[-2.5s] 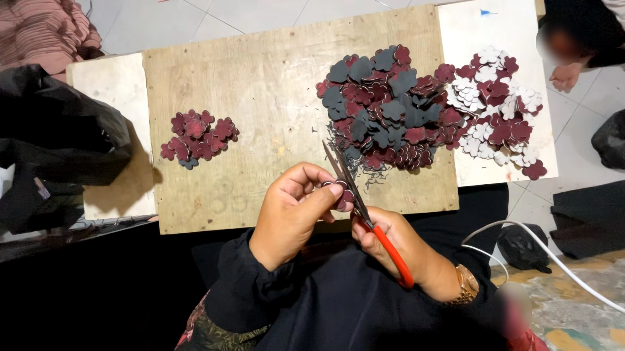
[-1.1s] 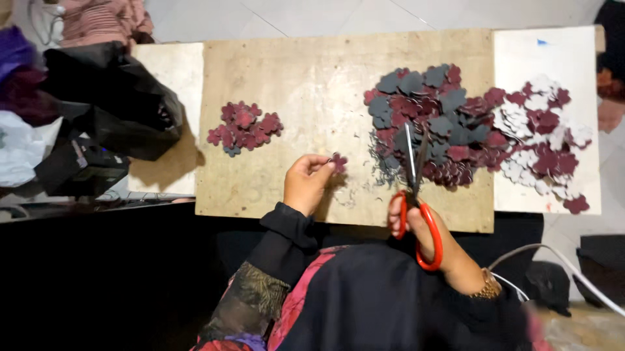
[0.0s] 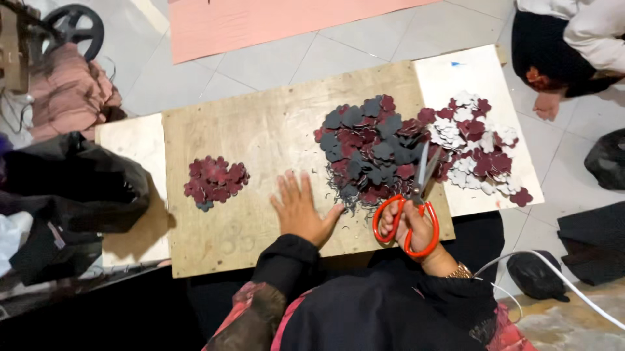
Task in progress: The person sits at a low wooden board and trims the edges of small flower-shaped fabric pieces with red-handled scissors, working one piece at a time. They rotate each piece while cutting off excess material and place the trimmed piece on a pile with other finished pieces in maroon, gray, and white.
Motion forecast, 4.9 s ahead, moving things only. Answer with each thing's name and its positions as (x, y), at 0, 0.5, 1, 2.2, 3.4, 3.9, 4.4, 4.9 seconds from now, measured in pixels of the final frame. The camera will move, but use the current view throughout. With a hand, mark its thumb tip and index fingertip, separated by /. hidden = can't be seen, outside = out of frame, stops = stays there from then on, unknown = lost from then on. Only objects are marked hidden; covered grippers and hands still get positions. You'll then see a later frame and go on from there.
red-handled scissors: (416, 200) (426, 195) (434, 194) (433, 203) (413, 215) (417, 215) (423, 207) (427, 205)
maroon fabric flower with gray back: hidden hidden (347, 142) (337, 146) (314, 152) (318, 152) (326, 145) (328, 145)
left hand: (343, 206)/(299, 170) (351, 141)/(337, 118) (355, 142)/(340, 132) (346, 139)/(335, 128) (323, 147)/(322, 147) (313, 140)/(310, 135) (329, 143)/(333, 133) (332, 136)/(333, 129)
right hand: (410, 196)/(393, 210) (418, 193)/(401, 206) (426, 189)/(410, 205) (420, 193)/(405, 209) (398, 201)/(383, 218) (400, 201)/(385, 218) (406, 195)/(391, 211) (410, 193)/(397, 208)

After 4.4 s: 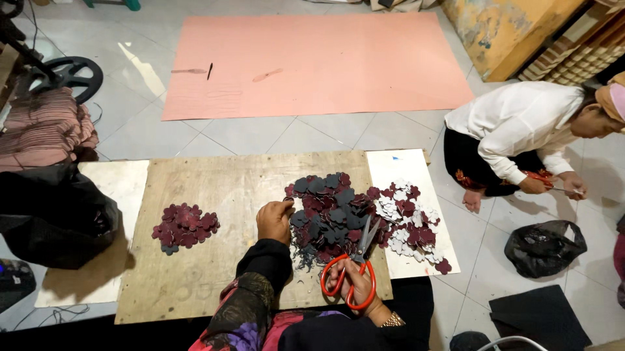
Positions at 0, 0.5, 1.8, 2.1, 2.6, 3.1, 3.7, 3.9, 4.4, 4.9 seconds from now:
red-handled scissors: (357, 258) (360, 257) (331, 271) (327, 278) (329, 276) (327, 274) (331, 274) (334, 274) (328, 275) (325, 272)
maroon fabric flower with gray back: (288, 202) (290, 202) (313, 235) stops
left hand: (291, 200)/(295, 193) (294, 195)/(296, 190) (305, 236)/(304, 227) (304, 243)/(302, 239) (304, 244)/(304, 234) (307, 245)/(305, 230) (316, 245)/(306, 223) (318, 246)/(306, 222) (313, 245)/(303, 226) (313, 246)/(304, 227)
right hand: (346, 248)/(333, 260) (348, 246)/(338, 258) (317, 302)/(313, 270) (319, 305)/(313, 275) (319, 301)/(310, 273) (317, 303)/(308, 278) (316, 300)/(312, 282) (323, 297)/(315, 282) (313, 300)/(309, 280) (317, 291)/(308, 281)

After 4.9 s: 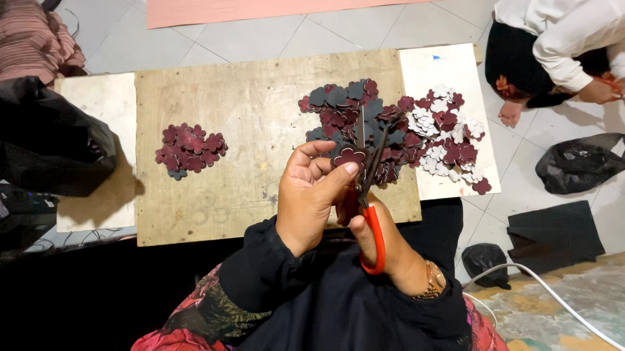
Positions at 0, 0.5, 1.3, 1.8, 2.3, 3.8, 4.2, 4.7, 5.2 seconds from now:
red-handled scissors: (362, 199) (366, 195) (366, 205) (366, 209) (367, 210) (376, 209) stops
maroon fabric flower with gray back: (350, 160) (348, 159) (341, 168) (339, 169) (349, 179) (369, 191) (370, 187) (365, 187) (358, 185)
left hand: (348, 168)/(334, 144) (348, 164)/(335, 141) (342, 173)/(330, 137) (336, 176)/(323, 136) (346, 184)/(333, 145) (364, 190)/(361, 190) (365, 189)/(362, 189) (359, 186)/(359, 183) (353, 179)/(352, 177)
right hand: (357, 223)/(340, 208) (370, 223)/(345, 210) (375, 234)/(359, 229) (373, 232)/(360, 233) (376, 241)/(348, 225) (386, 237)/(350, 216) (384, 233)/(354, 219) (383, 233)/(354, 219) (379, 232)/(359, 224)

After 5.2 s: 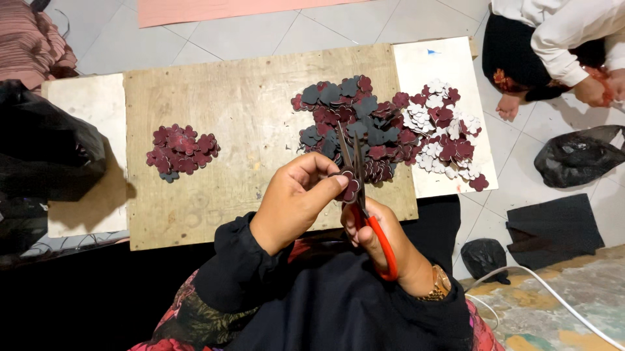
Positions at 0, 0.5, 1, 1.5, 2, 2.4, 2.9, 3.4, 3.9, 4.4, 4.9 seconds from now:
maroon fabric flower with gray back: (347, 186) (345, 185) (343, 184) (333, 177) (334, 179) (331, 175) (327, 162) (335, 174) (333, 168) (344, 176) (353, 182)
left hand: (341, 180)/(340, 177) (343, 178)/(342, 176) (340, 177)/(339, 174) (331, 171)/(330, 168) (337, 178)/(332, 173) (335, 177)/(330, 164) (326, 168)/(315, 140) (335, 180)/(322, 145) (331, 176)/(315, 137) (342, 182)/(332, 155) (348, 180)/(345, 175)
right hand: (367, 236)/(349, 226) (371, 236)/(344, 225) (367, 236)/(349, 226) (363, 235)/(351, 229) (369, 237)/(337, 213) (365, 235)/(349, 229) (359, 233)/(347, 232) (365, 239)/(342, 227) (361, 238)/(346, 231) (369, 238)/(345, 227) (376, 240)/(341, 216)

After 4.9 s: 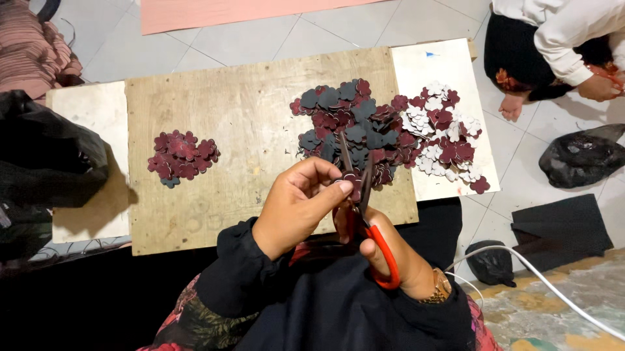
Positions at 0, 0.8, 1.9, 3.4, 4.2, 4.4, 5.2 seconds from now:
maroon fabric flower with gray back: (350, 188) (356, 196) (342, 187) (336, 178) (333, 173) (331, 171) (341, 179)
left hand: (344, 186)/(342, 181) (349, 193)/(345, 196) (339, 182)/(336, 179) (339, 183)/(335, 170) (336, 180)/(331, 164) (331, 178)/(327, 156) (340, 185)/(327, 161)
right hand: (371, 247)/(338, 222) (370, 244)/(340, 229) (364, 239)/(348, 231) (361, 242)/(343, 229) (360, 236)/(348, 234) (360, 239)/(349, 236) (363, 240)/(347, 229)

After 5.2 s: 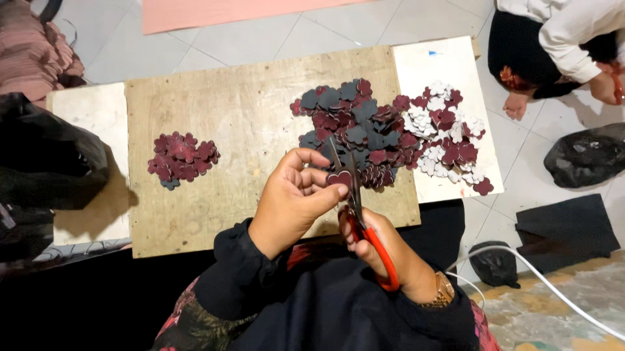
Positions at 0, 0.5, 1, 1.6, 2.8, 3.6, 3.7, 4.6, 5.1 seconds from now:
red-handled scissors: (358, 217) (362, 220) (367, 220) (366, 212) (367, 208) (363, 215) stops
maroon fabric flower with gray back: (340, 183) (351, 195) (358, 201) (357, 195) (339, 182) (340, 187) (341, 187) (344, 188) (340, 181)
left hand: (339, 190)/(326, 165) (347, 195)/(342, 188) (354, 199)/(352, 197) (354, 191)/(350, 187) (339, 182)/(343, 174) (344, 187)/(343, 178) (345, 186)/(344, 179) (345, 185)/(345, 180) (343, 183)/(340, 161)
right hand: (363, 247)/(347, 234) (368, 255)/(343, 234) (370, 252)/(341, 222) (370, 240)/(353, 226) (366, 230)/(357, 230) (364, 242)/(348, 230) (365, 242)/(349, 230) (369, 237)/(349, 230) (366, 240)/(354, 235)

